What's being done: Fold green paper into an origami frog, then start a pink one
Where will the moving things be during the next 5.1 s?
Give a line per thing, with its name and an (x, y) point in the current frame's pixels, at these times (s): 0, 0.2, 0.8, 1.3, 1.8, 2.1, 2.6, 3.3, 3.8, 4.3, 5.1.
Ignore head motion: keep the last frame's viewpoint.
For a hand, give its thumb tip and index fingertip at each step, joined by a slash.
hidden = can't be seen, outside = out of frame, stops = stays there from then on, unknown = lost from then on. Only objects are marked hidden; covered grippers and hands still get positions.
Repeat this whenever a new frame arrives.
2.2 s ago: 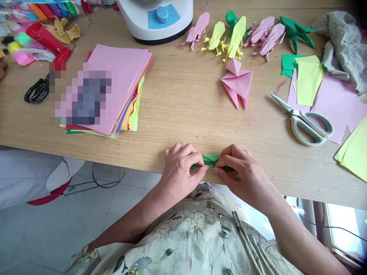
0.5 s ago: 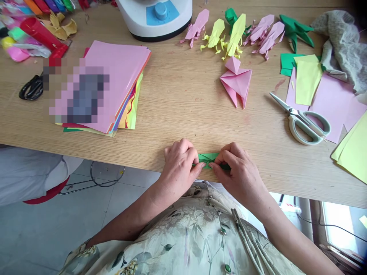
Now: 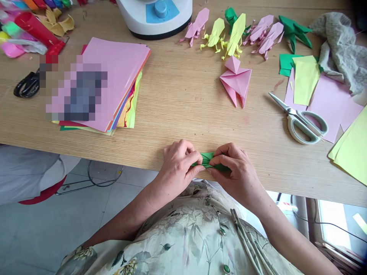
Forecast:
green folded origami paper: (207, 160) (207, 160) (207, 159) (205, 159) (205, 157) (205, 157) (205, 157) (201, 159) stops
left hand: (200, 165)/(198, 165) (202, 166)/(202, 165) (203, 165)/(202, 166) (201, 164)/(196, 166) (199, 163)/(197, 162) (201, 161)/(198, 161) (202, 161)/(198, 161) (189, 159)/(187, 161) (192, 160)/(184, 161) (185, 158)/(181, 160) (174, 153)/(176, 151)
right hand: (210, 168)/(210, 167) (211, 166)/(209, 167) (210, 165)/(211, 167) (209, 162)/(214, 168) (208, 161)/(213, 166) (209, 161)/(214, 163) (211, 161)/(205, 162) (205, 164)/(205, 163) (202, 161)/(207, 163) (201, 161)/(208, 164) (199, 159)/(208, 165)

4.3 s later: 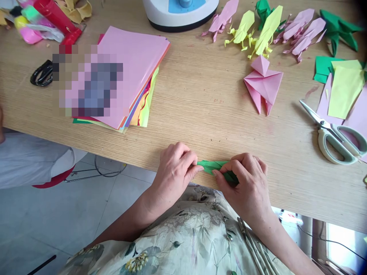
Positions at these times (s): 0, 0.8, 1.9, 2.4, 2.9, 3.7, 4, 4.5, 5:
green folded origami paper: (214, 167) (217, 166) (219, 167) (224, 168) (221, 167) (220, 165) (219, 166) (221, 170) (234, 170)
left hand: (200, 165)/(195, 167) (188, 158)/(190, 157) (211, 208)/(207, 166) (213, 209)/(212, 169) (213, 204)/(211, 168) (212, 199)/(211, 165) (212, 200)/(212, 166) (221, 208)/(213, 165) (228, 205)/(226, 164)
right hand: (216, 170)/(223, 174) (215, 167)/(224, 175) (215, 169)/(223, 174) (233, 176)/(230, 178) (228, 183)/(216, 169) (218, 194)/(216, 169) (218, 194)/(223, 167) (216, 193)/(221, 167) (243, 198)/(255, 173)

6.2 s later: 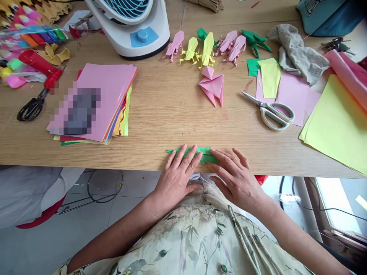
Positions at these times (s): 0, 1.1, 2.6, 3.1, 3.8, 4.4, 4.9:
green folded origami paper: (202, 155) (203, 155) (202, 148) (204, 147) (205, 146) (205, 147) (208, 149)
left hand: (203, 186)/(201, 153) (210, 197)/(203, 153) (202, 174)/(199, 138) (200, 175)/(198, 143) (203, 170)/(201, 141) (203, 160)/(197, 134) (200, 152)/(207, 142)
right hand: (212, 177)/(207, 166) (224, 167)/(219, 151) (204, 174)/(210, 146) (203, 174)/(205, 149) stops

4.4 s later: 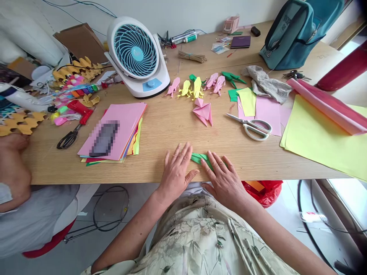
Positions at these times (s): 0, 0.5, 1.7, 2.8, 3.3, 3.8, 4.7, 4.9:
green folded origami paper: (200, 159) (203, 160) (207, 167) (201, 172) (201, 171) (199, 171) stops
left hand: (199, 170)/(192, 148) (197, 163)/(202, 155) (202, 185)/(209, 171) (201, 187)/(207, 172) (200, 182)/(203, 182) (200, 180)/(203, 180) (200, 178)/(205, 176) (200, 180)/(206, 175)
right hand: (202, 183)/(201, 160) (203, 182)/(201, 160) (223, 184)/(216, 176) (217, 189)/(211, 180) (212, 183)/(210, 180) (212, 181)/(210, 180) (220, 178)/(217, 173) (216, 175)/(214, 174)

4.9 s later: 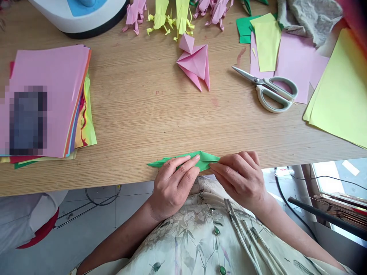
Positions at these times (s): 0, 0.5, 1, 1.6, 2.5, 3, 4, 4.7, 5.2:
left hand: (193, 174)/(201, 169) (193, 170)/(195, 171) (192, 168)/(192, 171) (191, 165)/(192, 169) (185, 173)/(193, 163) (182, 169)/(191, 168) (180, 171)/(190, 163) (183, 169)/(190, 167) (180, 171)/(192, 165)
right hand: (216, 168)/(213, 168) (214, 167)/(213, 167) (216, 163)/(217, 166) (219, 161)/(221, 166) (226, 159)/(228, 166) (223, 162)/(224, 165) (196, 162)/(196, 166) (198, 163)/(196, 168) (197, 167)/(195, 172)

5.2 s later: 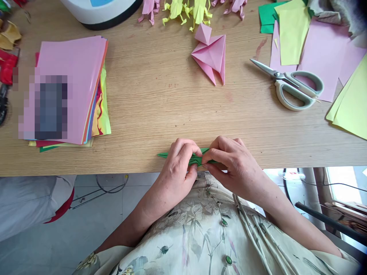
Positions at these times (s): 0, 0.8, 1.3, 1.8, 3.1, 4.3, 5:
green folded origami paper: (198, 158) (198, 157) (204, 156) (200, 153) (204, 154) stops
left hand: (190, 164)/(203, 159) (195, 164)/(202, 159) (199, 160)/(205, 161) (200, 160)/(211, 162) stops
right hand: (207, 161)/(204, 167) (208, 161)/(207, 164) (221, 162)/(221, 163) (232, 161)/(232, 165) (240, 164)/(237, 167) (235, 181)/(230, 162) (236, 177)/(234, 159)

